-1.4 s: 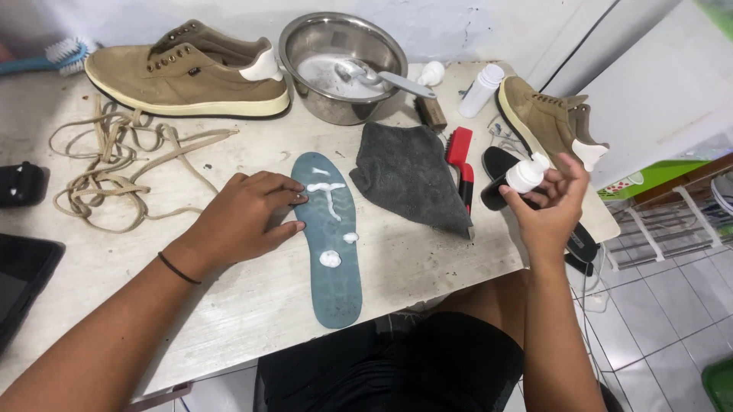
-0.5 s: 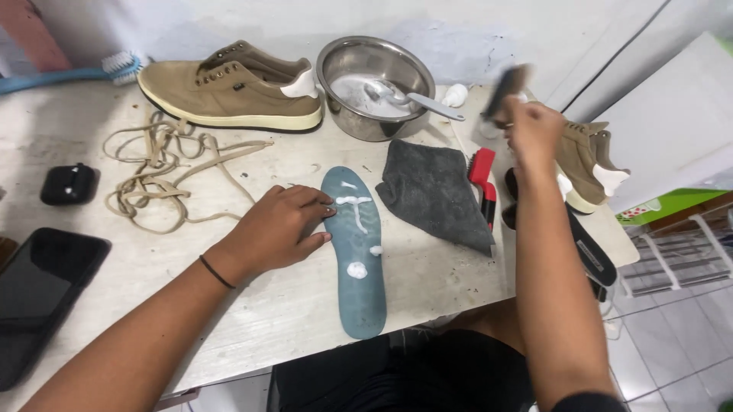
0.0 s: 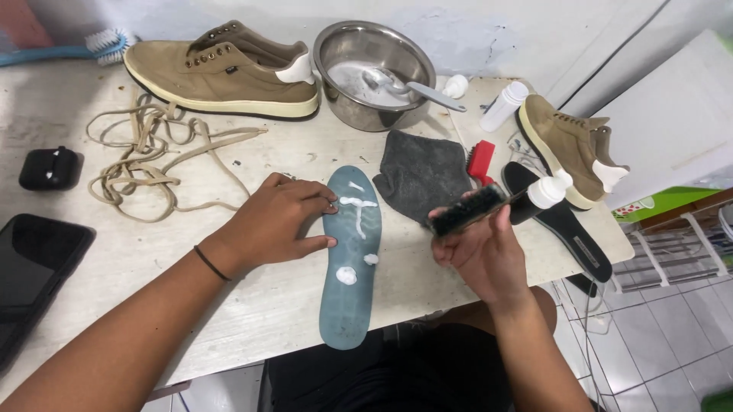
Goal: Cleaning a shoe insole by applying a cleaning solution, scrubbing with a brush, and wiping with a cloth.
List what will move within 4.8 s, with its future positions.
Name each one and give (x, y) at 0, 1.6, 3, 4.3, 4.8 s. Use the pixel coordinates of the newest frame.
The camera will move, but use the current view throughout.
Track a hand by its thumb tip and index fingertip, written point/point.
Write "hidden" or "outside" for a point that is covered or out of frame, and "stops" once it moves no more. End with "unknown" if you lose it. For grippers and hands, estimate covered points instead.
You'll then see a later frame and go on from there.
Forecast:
blue shoe insole: (352, 256) (352, 256) (329, 243) (311, 244) (314, 239)
small wooden scrub brush: (468, 212) hidden (382, 33) (315, 271) (315, 262)
left hand: (334, 242)/(332, 214) (335, 234)/(333, 213) (318, 227)/(320, 202) (309, 221)/(312, 200) (309, 210)/(313, 203)

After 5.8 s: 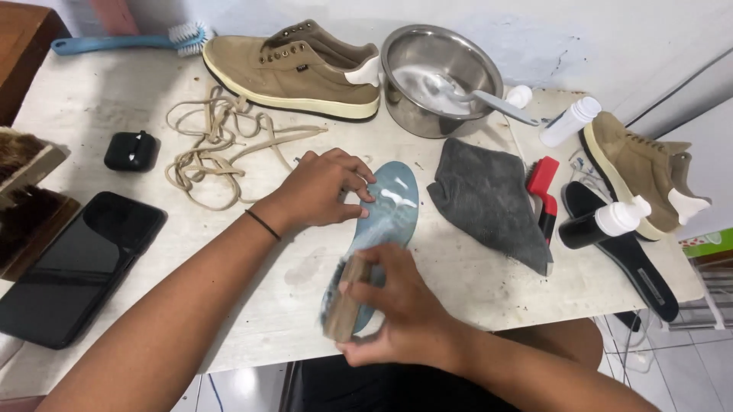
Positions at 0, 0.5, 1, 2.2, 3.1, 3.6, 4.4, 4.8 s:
blue shoe insole: (376, 243) (367, 244) (368, 247) (363, 249) (353, 253) (358, 255) (362, 257) (367, 252)
small wooden scrub brush: (347, 298) (374, 261) (392, 240) (407, 226) (390, 234) (383, 219) (378, 200) (386, 183)
left hand: (366, 216)/(369, 205) (361, 212)/(368, 203) (363, 213)/(368, 204) (362, 217)/(368, 206) (359, 221)/(365, 208) (356, 218)/(362, 201) (355, 222)/(348, 196) (360, 224)/(353, 197)
right hand: (340, 311)/(348, 297) (366, 308)/(367, 257) (378, 289)/(384, 244) (397, 261)/(410, 216) (385, 264)/(392, 218) (377, 236)/(392, 201) (377, 230)/(388, 189) (376, 211)/(391, 175)

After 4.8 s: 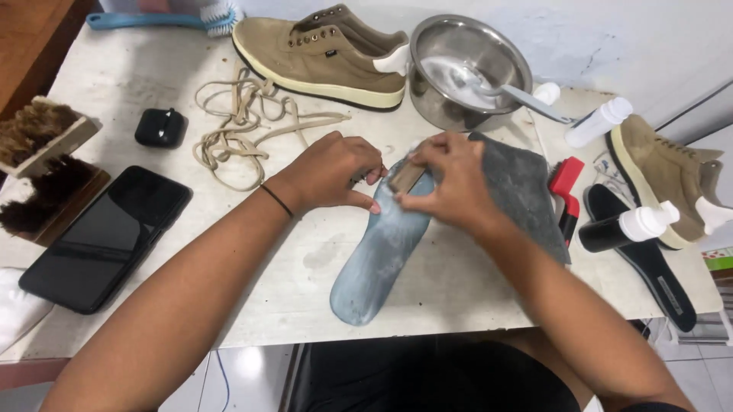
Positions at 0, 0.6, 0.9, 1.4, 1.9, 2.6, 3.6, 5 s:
small wooden scrub brush: (407, 174) (413, 164) (416, 164) (416, 172) (428, 193) (415, 202) (404, 212) (424, 196)
left hand: (379, 212)/(373, 185) (380, 215)/(365, 191) (379, 210)/(366, 189) (378, 213)/(360, 197) (377, 217)/(356, 203) (376, 216)/(357, 204) (374, 207)/(364, 201) (379, 211)/(370, 203)
right hand: (394, 201)/(412, 166) (399, 202)/(416, 167) (400, 201)/(416, 164) (412, 196)/(422, 160) (425, 223)/(436, 182) (398, 239)/(415, 205) (375, 244)/(407, 212) (411, 224)/(430, 187)

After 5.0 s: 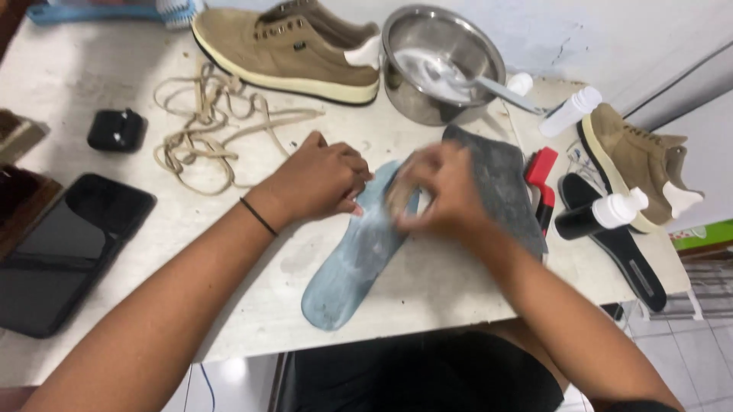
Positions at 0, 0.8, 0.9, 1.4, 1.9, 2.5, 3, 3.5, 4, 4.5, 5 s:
blue shoe insole: (360, 246) (358, 245) (356, 247) (360, 245) (362, 246) (355, 243) (354, 245) (355, 242) (360, 232) (377, 221) (373, 221)
small wooden scrub brush: (401, 195) (414, 192) (412, 209) (412, 210) (418, 202) (382, 236) (364, 234) (334, 253) (317, 264) (405, 255) (382, 216)
left hand: (356, 211)/(347, 204) (352, 209)/(343, 203) (352, 210)/(343, 204) (355, 208)/(349, 201) (353, 209)/(351, 199) (355, 210)/(350, 195) (354, 208)/(352, 183) (352, 181)/(352, 190) (345, 188)/(348, 200) (356, 202)/(375, 170) (353, 201)/(375, 146)
right hand: (389, 224)/(406, 185) (405, 227)/(415, 187) (404, 243)/(411, 200) (405, 245)/(416, 203) (398, 247)/(418, 210) (370, 271)/(381, 229) (338, 282)/(361, 250) (321, 310)/(325, 263) (312, 310)/(314, 256) (395, 293)/(399, 243) (366, 256)/(386, 222)

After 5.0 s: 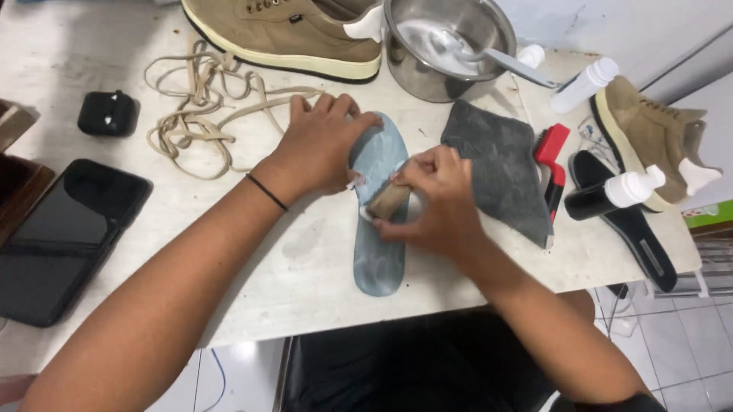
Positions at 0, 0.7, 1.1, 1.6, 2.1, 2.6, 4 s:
small wooden scrub brush: (388, 198) (385, 267) (406, 233) (374, 244) (395, 235) (392, 270) (410, 170)
right hand: (372, 239)/(392, 204) (377, 301)/(385, 256) (388, 288)/(400, 232) (359, 293)/(362, 245) (383, 279)/(389, 230) (393, 286)/(396, 240) (397, 217)/(412, 175)

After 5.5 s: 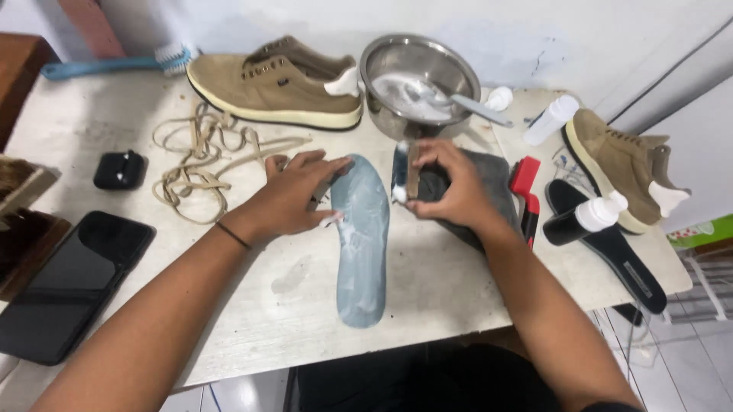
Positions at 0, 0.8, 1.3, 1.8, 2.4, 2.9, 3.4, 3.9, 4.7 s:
dark gray cloth: (481, 192) (481, 192) (490, 191) (531, 279) (505, 299) (548, 291) (567, 306) (513, 305) (584, 314)
left hand: (334, 216)/(347, 160) (345, 192)/(352, 150) (358, 199)/(359, 142) (518, 269)/(522, 189) (533, 286)/(553, 252) (547, 394)/(559, 310) (520, 315)/(512, 267) (480, 228)/(488, 240) (514, 229)/(522, 218)
right hand: (406, 205)/(417, 161) (431, 185)/(440, 161) (516, 170)/(513, 175) (571, 264)/(558, 244) (541, 277)/(525, 264) (593, 273)/(559, 256) (527, 314)/(527, 268) (545, 276)/(517, 238) (662, 319)/(691, 305)

